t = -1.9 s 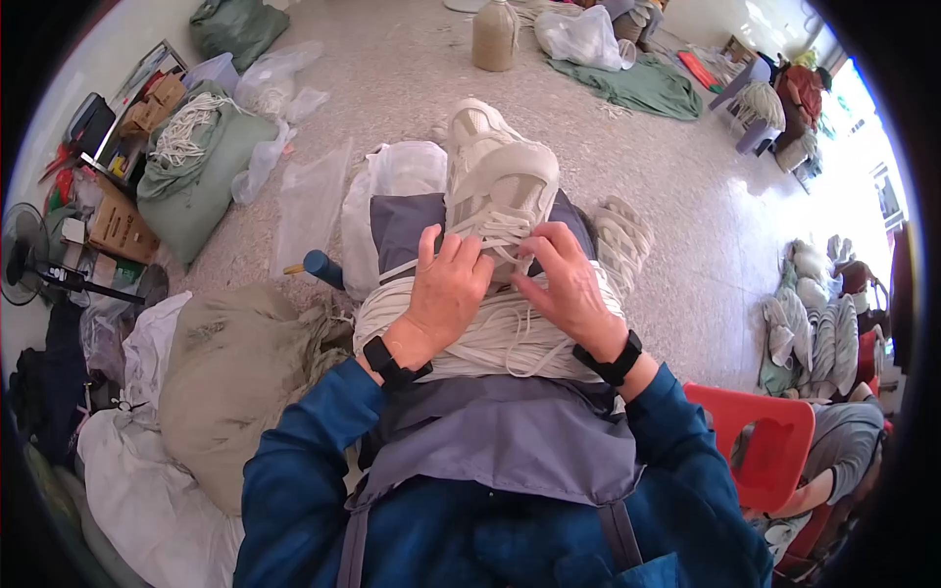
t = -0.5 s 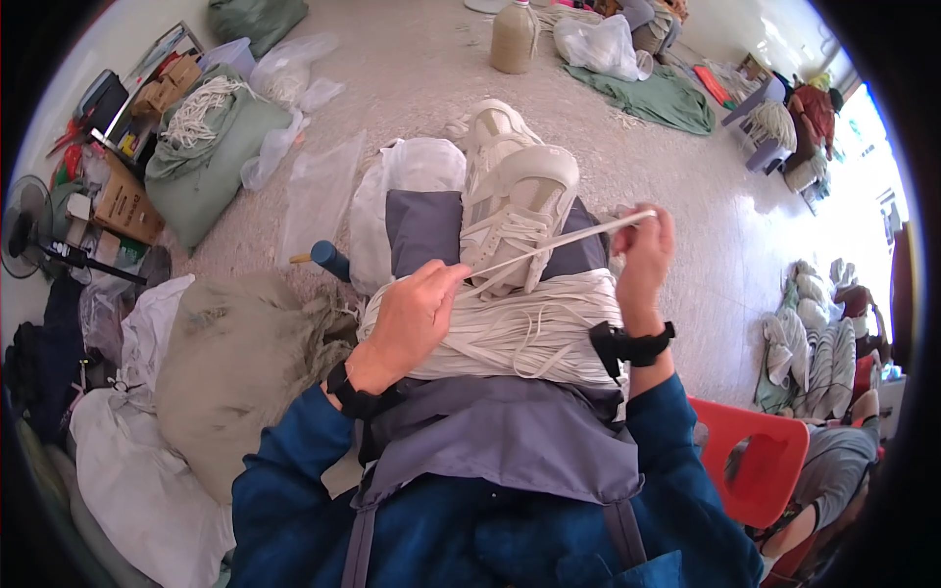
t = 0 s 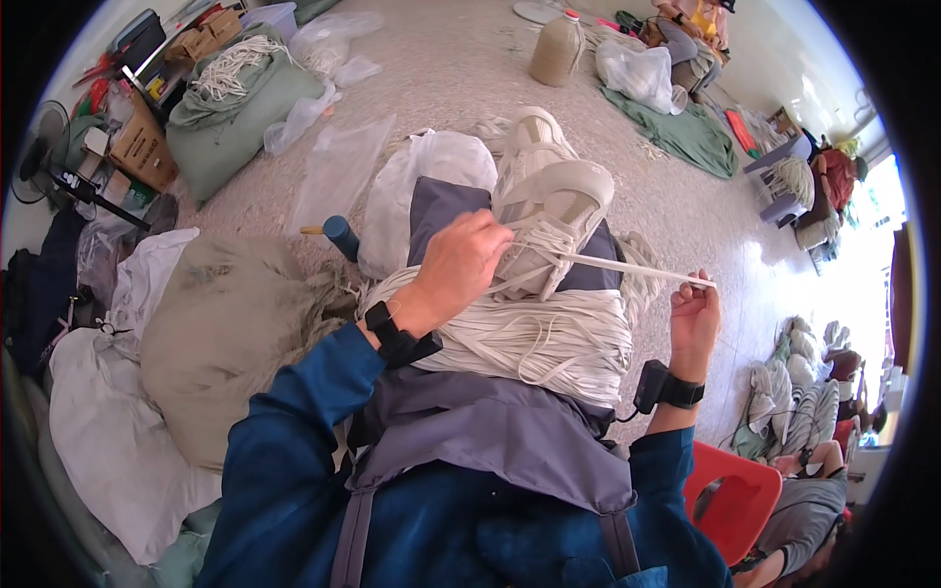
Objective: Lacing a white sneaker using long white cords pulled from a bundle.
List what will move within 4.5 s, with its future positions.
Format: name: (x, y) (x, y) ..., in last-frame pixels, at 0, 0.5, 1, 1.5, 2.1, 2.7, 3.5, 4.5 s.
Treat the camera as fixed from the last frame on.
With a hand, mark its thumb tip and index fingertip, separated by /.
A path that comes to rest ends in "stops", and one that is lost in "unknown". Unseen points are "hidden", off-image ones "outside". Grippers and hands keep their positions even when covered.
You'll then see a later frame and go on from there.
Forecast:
white sneaker: (553, 223) (554, 223) (552, 209) (549, 196) (552, 198) (552, 195) (545, 199) (545, 214)
white shoelace: (573, 259) (556, 254) (535, 232) (530, 216) (524, 221) (528, 214) (523, 218) (552, 250)
left hand: (502, 241)/(508, 231) (511, 237)/(509, 234) (512, 252)/(516, 228) (503, 235)/(511, 212) (508, 225)/(508, 220) (510, 221)/(506, 218) (504, 228)/(501, 222) (508, 234)/(504, 224)
right hand: (708, 285)/(700, 268) (662, 287)/(661, 272) (552, 267)/(546, 231) (530, 248)/(535, 229) (515, 240)/(532, 233) (521, 237)/(532, 232) (518, 238)/(521, 232) (675, 355)/(676, 361)

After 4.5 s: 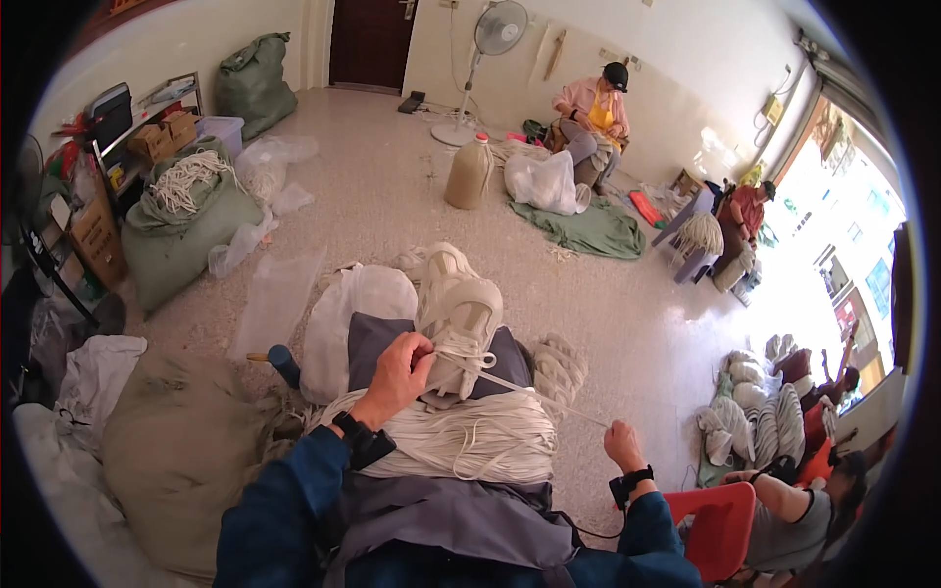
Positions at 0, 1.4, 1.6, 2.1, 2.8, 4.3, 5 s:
white shoelace: (473, 365) (458, 369) (455, 363) (448, 371) stops
right hand: (605, 429)/(608, 433) (474, 382)/(490, 370) (473, 378)/(489, 368) (472, 383)/(486, 373) (549, 289)/(570, 258) (579, 245)/(599, 227) (502, 343)/(499, 331)

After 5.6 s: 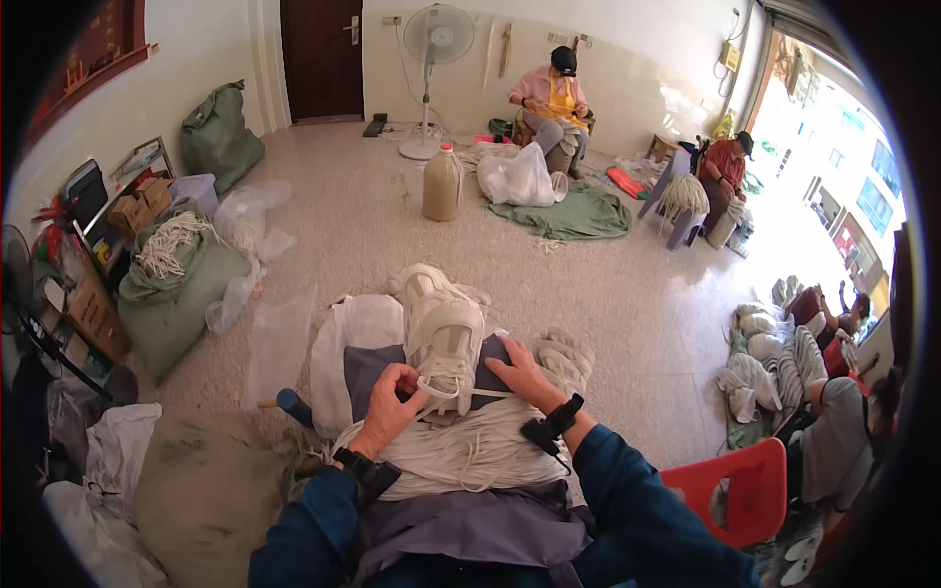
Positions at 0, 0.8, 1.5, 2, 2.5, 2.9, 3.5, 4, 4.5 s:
white shoelace: (445, 390) (449, 392) (447, 390) (445, 382) (452, 381) (446, 378) (447, 380) (446, 377) (443, 370)
left hand: (425, 392)/(415, 379) (425, 394)/(416, 382) (436, 391)/(429, 384) (423, 387)/(414, 380) (427, 407)/(415, 396) (436, 419)/(420, 406) (438, 426)/(435, 416) (426, 411)/(434, 407) (435, 396)/(437, 387)
right hand: (488, 362)/(497, 337) (489, 363)/(497, 340) (479, 406)/(478, 390) (501, 400)/(513, 402) (495, 388)/(497, 383) (465, 391)/(471, 388) (459, 376)/(462, 375) (460, 375)/(462, 377) (452, 366)/(463, 368)

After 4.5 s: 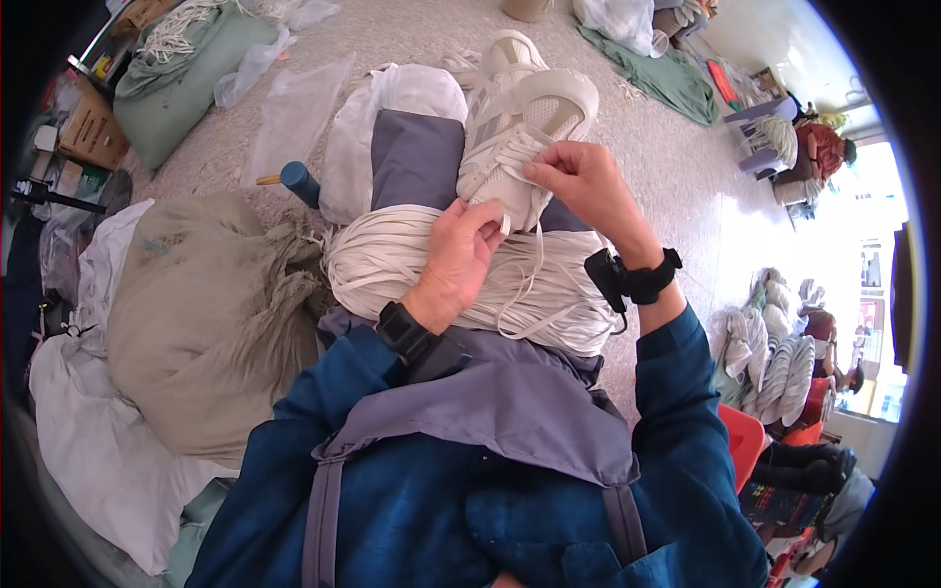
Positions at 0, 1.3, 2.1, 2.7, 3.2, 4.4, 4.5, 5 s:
white sneaker: (525, 146) (521, 179) (527, 147) (524, 165) (538, 156) (526, 149) stops
white shoelace: (515, 168) (500, 133) (489, 159) (491, 176) (521, 172) (489, 166) stops
left hand: (495, 199)/(497, 188) (508, 174)/(523, 171) (489, 188)/(507, 178) (487, 181)/(498, 181) (498, 167)/(512, 168) (509, 183)/(518, 171) (510, 182)/(517, 170) (501, 185)/(518, 177)
right hand: (531, 167)/(540, 174) (467, 8)/(413, 42) (507, 167)/(513, 183) (524, 204)/(525, 205) (594, 246)/(594, 251) (530, 175)/(531, 173) (527, 172)/(529, 167) (527, 180)/(530, 176)

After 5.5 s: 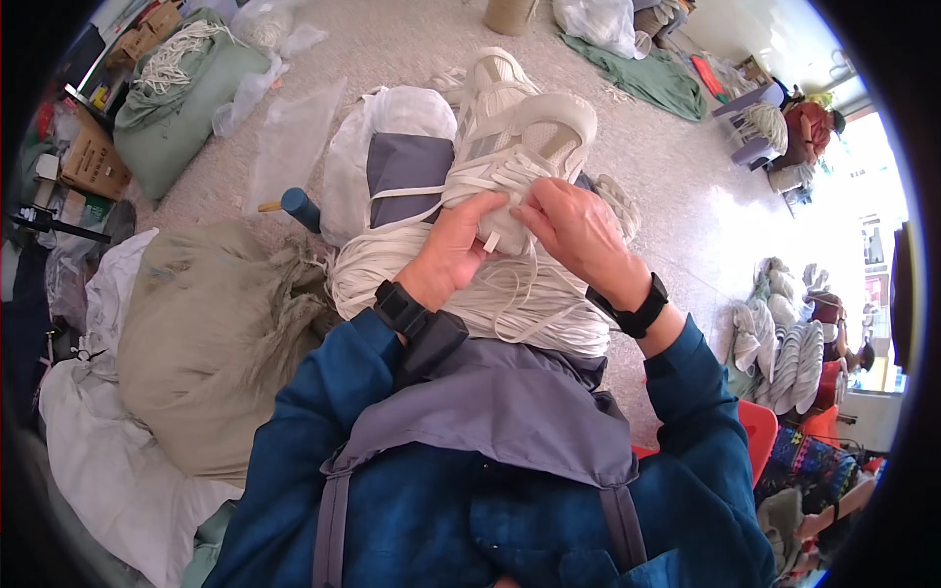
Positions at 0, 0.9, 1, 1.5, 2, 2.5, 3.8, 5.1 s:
white shoelace: (503, 179) (528, 210) (529, 210) (526, 191) (526, 191) (544, 209) (516, 200) (488, 194)
right hand: (523, 210)/(542, 208) (605, 231)/(601, 231) (559, 220)/(554, 222) (547, 220)/(549, 226) (544, 223)/(550, 223) (649, 254)/(647, 279) (546, 202)/(549, 196) (516, 199)/(524, 192)

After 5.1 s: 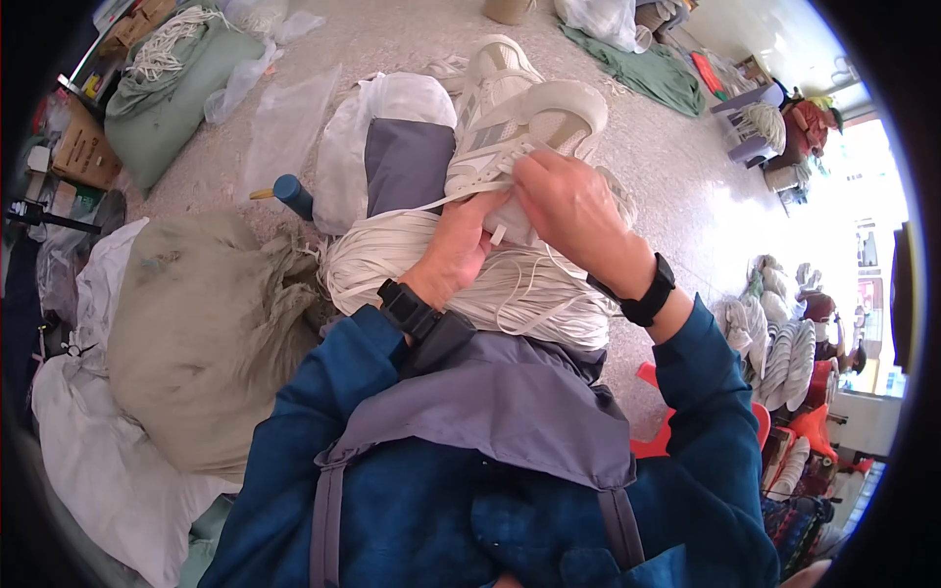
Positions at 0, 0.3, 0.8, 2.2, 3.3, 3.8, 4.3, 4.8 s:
white shoelace: (493, 184) (504, 167) (545, 189) (511, 184) (555, 202) (580, 210) (526, 192) (523, 181)
left hand: (499, 185)/(511, 176) (503, 183)/(510, 170) (499, 187)/(507, 177) (482, 178)/(499, 179) (485, 169)/(502, 177) (484, 168)/(495, 177) (490, 170)/(510, 181) (490, 172)/(511, 179)
right hand: (521, 190)/(529, 182) (533, 165)/(533, 156) (717, 221)/(710, 215) (519, 208)/(542, 199) (686, 252)/(658, 255) (882, 350)/(871, 357) (549, 221)/(541, 218) (535, 209)/(538, 213)

